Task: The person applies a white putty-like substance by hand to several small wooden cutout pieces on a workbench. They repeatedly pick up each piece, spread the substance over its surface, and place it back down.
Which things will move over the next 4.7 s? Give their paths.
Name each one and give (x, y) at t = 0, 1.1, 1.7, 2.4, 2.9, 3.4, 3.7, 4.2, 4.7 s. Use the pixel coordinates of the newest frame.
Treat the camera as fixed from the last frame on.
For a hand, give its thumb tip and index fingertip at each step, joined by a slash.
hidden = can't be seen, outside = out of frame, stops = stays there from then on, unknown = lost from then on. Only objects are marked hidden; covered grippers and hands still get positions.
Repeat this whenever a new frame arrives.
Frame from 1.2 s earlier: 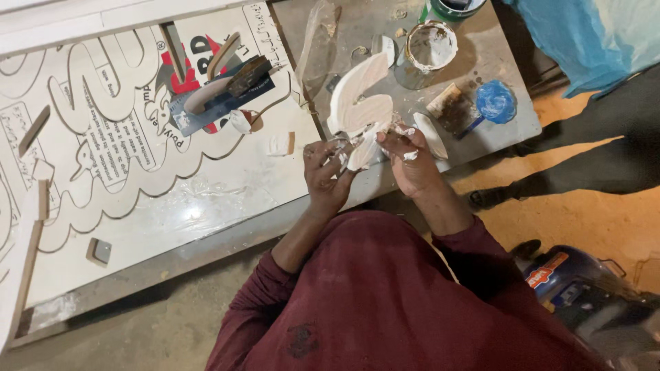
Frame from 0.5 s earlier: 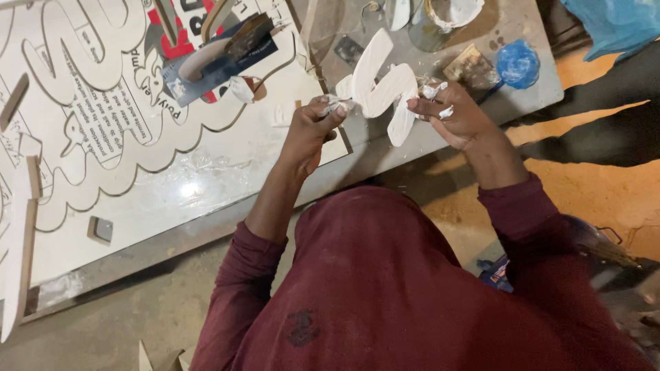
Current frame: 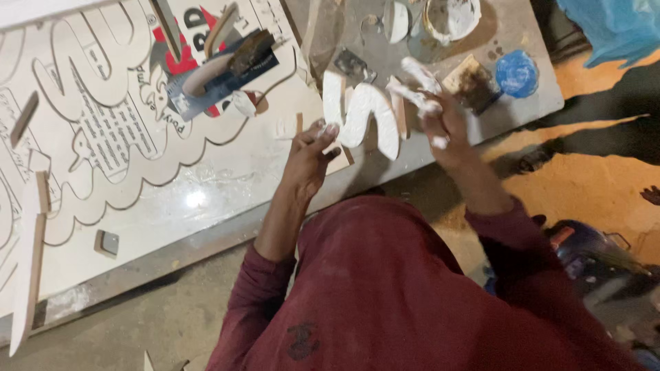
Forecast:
white S-shaped wooden cutout: (360, 113) (353, 132) (333, 101) (301, 157) (312, 147) (348, 87) (370, 96) (371, 111) (368, 96)
left hand: (332, 127)/(336, 132) (328, 146)/(340, 143) (308, 122)/(319, 107) (288, 179)/(290, 168) (299, 172)/(302, 166) (329, 112)/(335, 105) (345, 110)/(357, 106) (343, 118)/(356, 114) (340, 114)/(349, 113)
right hand: (414, 121)/(414, 98) (406, 155)/(381, 131) (389, 146)/(384, 110) (448, 22)/(443, 20) (460, 15)/(449, 14) (450, 98)/(458, 98) (419, 134)/(406, 107) (415, 146)/(397, 130) (427, 158)/(414, 135)

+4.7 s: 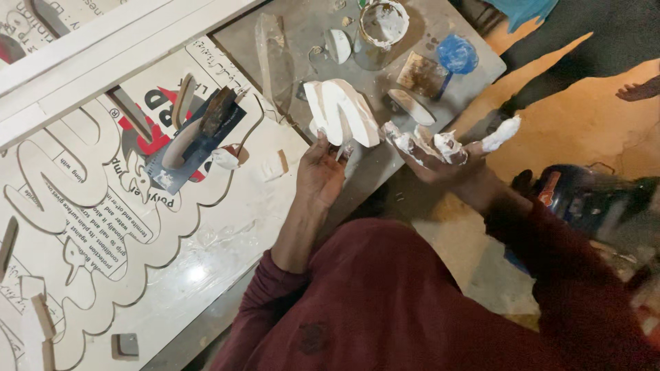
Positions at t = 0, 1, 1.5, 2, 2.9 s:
white S-shaped wooden cutout: (339, 111) (338, 114) (353, 127) (331, 111) (337, 109)
left hand: (320, 135)/(327, 131) (320, 138)/(328, 131) (333, 144)/(340, 140) (315, 135)/(321, 129) (320, 139)/(326, 137)
right hand: (413, 145)/(394, 129) (397, 149)/(380, 135) (387, 150)/(384, 103) (391, 158)/(376, 141) (387, 151)/(386, 122)

